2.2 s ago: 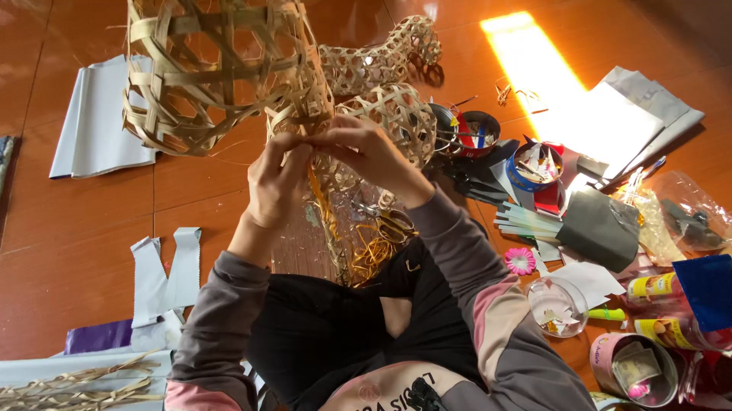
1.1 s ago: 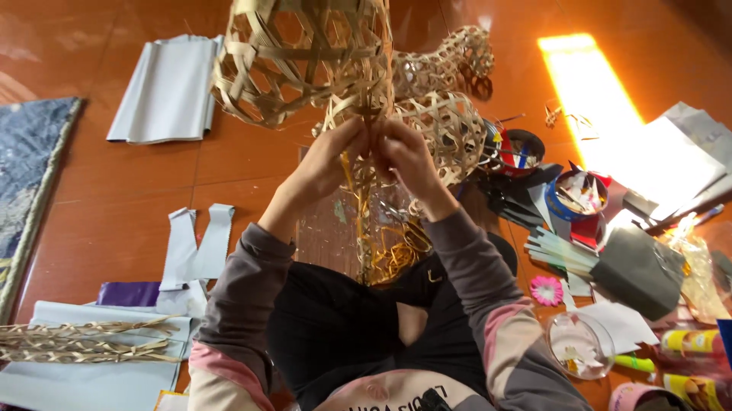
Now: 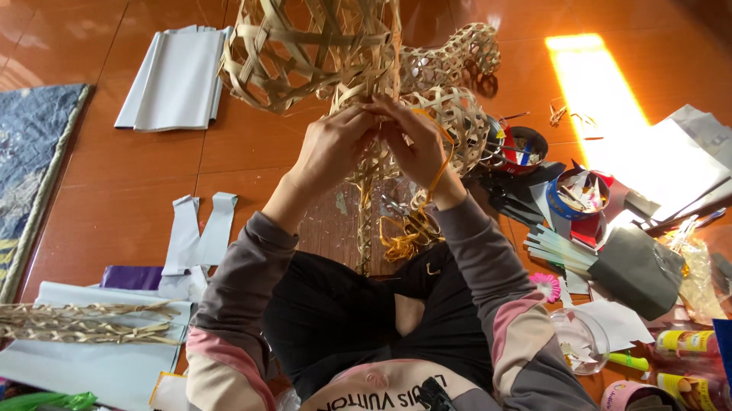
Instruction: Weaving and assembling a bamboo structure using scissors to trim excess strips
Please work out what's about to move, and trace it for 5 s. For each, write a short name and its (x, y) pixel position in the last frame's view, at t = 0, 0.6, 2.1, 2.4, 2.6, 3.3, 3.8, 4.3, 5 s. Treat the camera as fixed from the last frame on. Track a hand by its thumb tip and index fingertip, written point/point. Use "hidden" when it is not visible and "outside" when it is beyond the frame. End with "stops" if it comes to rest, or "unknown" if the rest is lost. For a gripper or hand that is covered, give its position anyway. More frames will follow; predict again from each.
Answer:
woven bamboo horse frame: (366, 86) (360, 85) (379, 117) (392, 149) (408, 141) (353, 89) (353, 83) (359, 81) (359, 79)
gold-handled scissors: (412, 219) (412, 219) (412, 219) (412, 219) (411, 211) (415, 227) (396, 218) (400, 188) (377, 164)
gold ribbon: (432, 183) (427, 169) (413, 220) (383, 239) (392, 225) (379, 231) (373, 244) (374, 237) (379, 238)
left hand: (377, 131)/(374, 128) (362, 118)/(354, 107) (360, 134)/(355, 130) (364, 139)/(361, 140) (388, 130)/(365, 121) (353, 124)/(349, 127) (357, 129)/(359, 115) (349, 121)/(351, 113) (352, 129)/(351, 124)
right hand: (380, 123)/(375, 89) (373, 128)/(370, 128) (361, 189)/(376, 158) (364, 258)/(349, 251) (420, 226)/(418, 229) (406, 252)/(413, 242) (412, 242)/(381, 221) (419, 214)/(388, 192) (405, 162)/(361, 160)

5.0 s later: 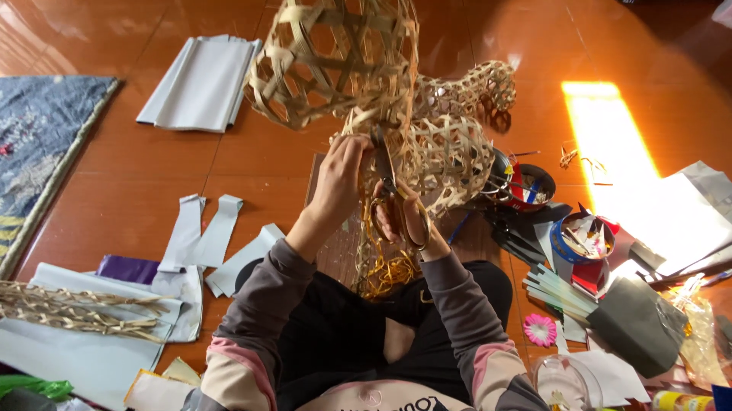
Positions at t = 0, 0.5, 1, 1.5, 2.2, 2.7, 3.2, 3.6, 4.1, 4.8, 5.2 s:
woven bamboo horse frame: (383, 108) (385, 136) (394, 137) (355, 145) (378, 131) (391, 126) (392, 143) (419, 162) (420, 153) (406, 146) (400, 148)
gold-handled scissors: (391, 192) (419, 253) hidden hidden hidden hidden hidden hidden hidden hidden hidden
long woven bamboo leg tube: (69, 298) (69, 298) (69, 298) (69, 298) (52, 299) outside (77, 234) (211, 180) (176, 215) (137, 254) (156, 229)
left hand: (371, 155)/(370, 151) (369, 167)/(364, 169) (399, 184)/(397, 180) (367, 296)/(365, 293) (143, 294)/(138, 291) (53, 264)/(52, 258) unknown
right hand: (419, 194)/(375, 185) (415, 247)/(416, 257) (393, 214)/(392, 209) (357, 196)/(360, 189) (394, 189)/(397, 179) (402, 191)/(403, 172) (390, 212)/(389, 218) (396, 218)/(400, 201) (385, 226)/(390, 230) (376, 225)/(380, 223) (370, 228)/(373, 223)

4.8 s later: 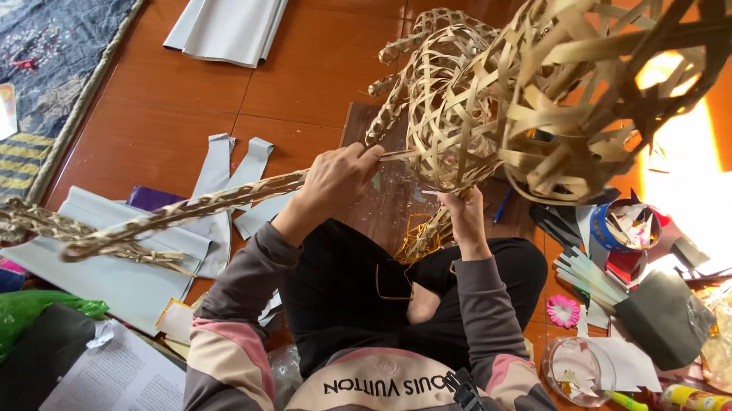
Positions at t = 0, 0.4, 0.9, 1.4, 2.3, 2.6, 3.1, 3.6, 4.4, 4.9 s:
woven bamboo horse frame: (486, 108) (481, 111) (465, 112) (454, 116) (421, 101) (410, 107) (417, 109) (451, 93) (471, 93) (463, 69)
long woven bamboo leg tube: (223, 200) (237, 176) (195, 160) (194, 161) (253, 164) (243, 165) (260, 163) (287, 159) (286, 159) (389, 155)
left hand: (376, 167)/(380, 151) (374, 158)/(378, 155) (368, 162)/(367, 156) (377, 158)/(374, 152) (383, 134)/(381, 125) (367, 144)/(359, 144) (374, 142)/(380, 134) (393, 151)/(378, 142) (412, 147)/(391, 138) (393, 91)/(397, 118)
right hand: (436, 192)/(441, 191) (432, 194)/(435, 190) (426, 197)/(427, 193) (411, 193)/(411, 177) (465, 97)/(478, 58) (451, 109)/(479, 60) (465, 116)/(474, 81) (486, 105)/(507, 96) (515, 123)/(532, 87) (501, 84)/(485, 104)

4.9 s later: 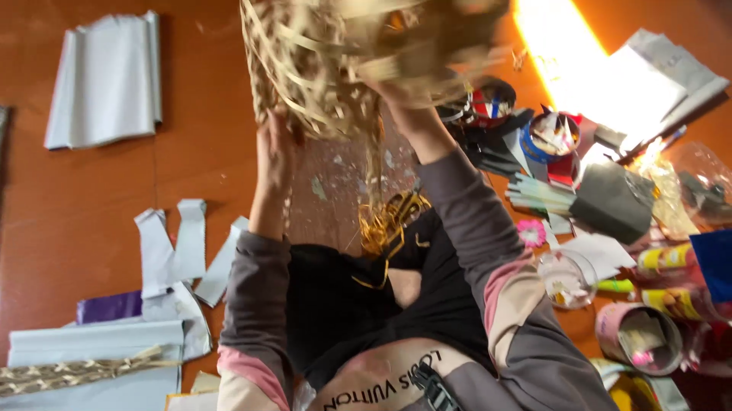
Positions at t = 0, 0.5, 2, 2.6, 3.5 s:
woven bamboo horse frame: (332, 63) (325, 134) (366, 141) (358, 141) (326, 86)
long woven bamboo leg tube: (286, 183) (295, 186) (312, 182) (308, 182) (310, 204)
left hand: (277, 110)/(295, 133) (279, 140)/(294, 152) (305, 152)/(315, 166) (297, 141)/(315, 164) (304, 152)/(319, 173)

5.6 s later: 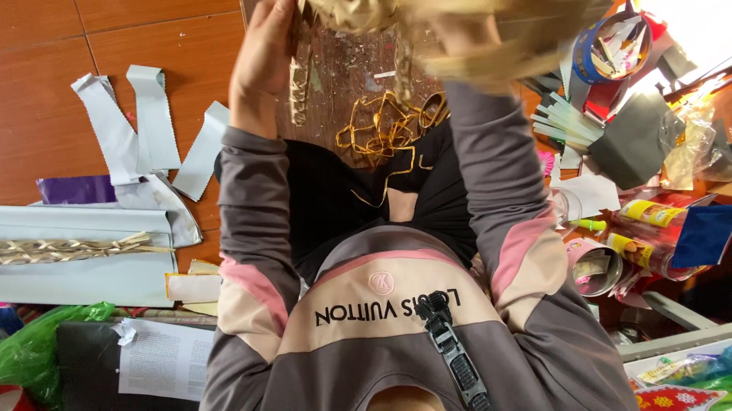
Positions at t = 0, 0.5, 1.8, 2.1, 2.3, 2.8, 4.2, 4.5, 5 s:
woven bamboo horse frame: (389, 17) hidden (262, 107) (268, 102) (272, 103) (276, 99) (264, 104) stops
long woven bamboo leg tube: (301, 69) (241, 60) (292, 235) (302, 220) (301, 207) (302, 207) (299, 233) stops
gold ribbon: (383, 128) (381, 121) (327, 156) hidden hidden hidden (316, 142) (307, 137) (314, 142)
left hand: outside/(304, 2) (304, 42)/(292, 36) (299, 140)/(304, 146) (294, 150)/(304, 143) (304, 154)/(313, 137) (312, 151)/(321, 138) (328, 149)/(322, 139) (323, 150)/(318, 140) (320, 147)/(315, 140)

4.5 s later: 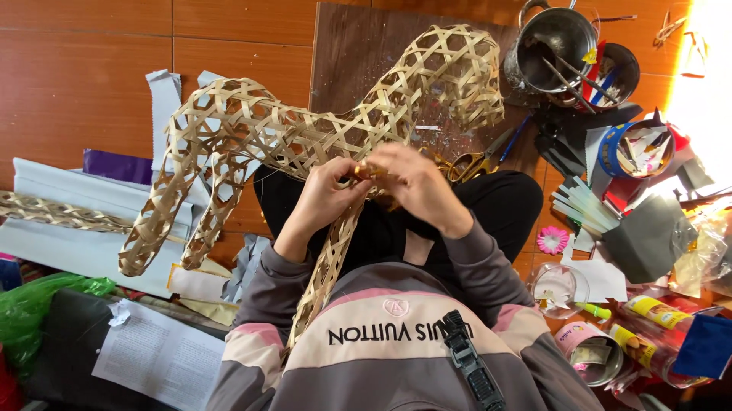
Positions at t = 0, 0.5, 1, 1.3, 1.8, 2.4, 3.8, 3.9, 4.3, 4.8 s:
woven bamboo horse frame: (332, 137) (332, 138) (334, 138) (334, 138) (338, 139) (342, 141) (351, 142) (353, 142) (349, 141) (347, 140)
long woven bamboo leg tube: (332, 251) (333, 252) (332, 255) (334, 253) (336, 251) (334, 256) (346, 245) (348, 245) (343, 253) (341, 252)
gold ribbon: (366, 171) (368, 178) (379, 186) (371, 183) (368, 177) (380, 172) (378, 179) (379, 175) (378, 189) (378, 187)
left hand: (369, 185)/(367, 175) (367, 181)/(364, 174) (373, 173)/(374, 181) (363, 177)/(367, 176) (368, 173)/(367, 183) (371, 181)/(368, 183) (376, 183)/(384, 168) (373, 190)/(386, 158) (369, 184)/(379, 171) (371, 191)/(362, 193)
right hand: (382, 173)/(367, 160) (376, 185)/(374, 183) (387, 177)/(379, 159) (373, 181)/(367, 173) (381, 186)/(383, 185) (373, 194)/(382, 194) (386, 191)/(380, 183) (385, 191)/(380, 181) (377, 189)/(372, 185) (382, 184)/(384, 168)

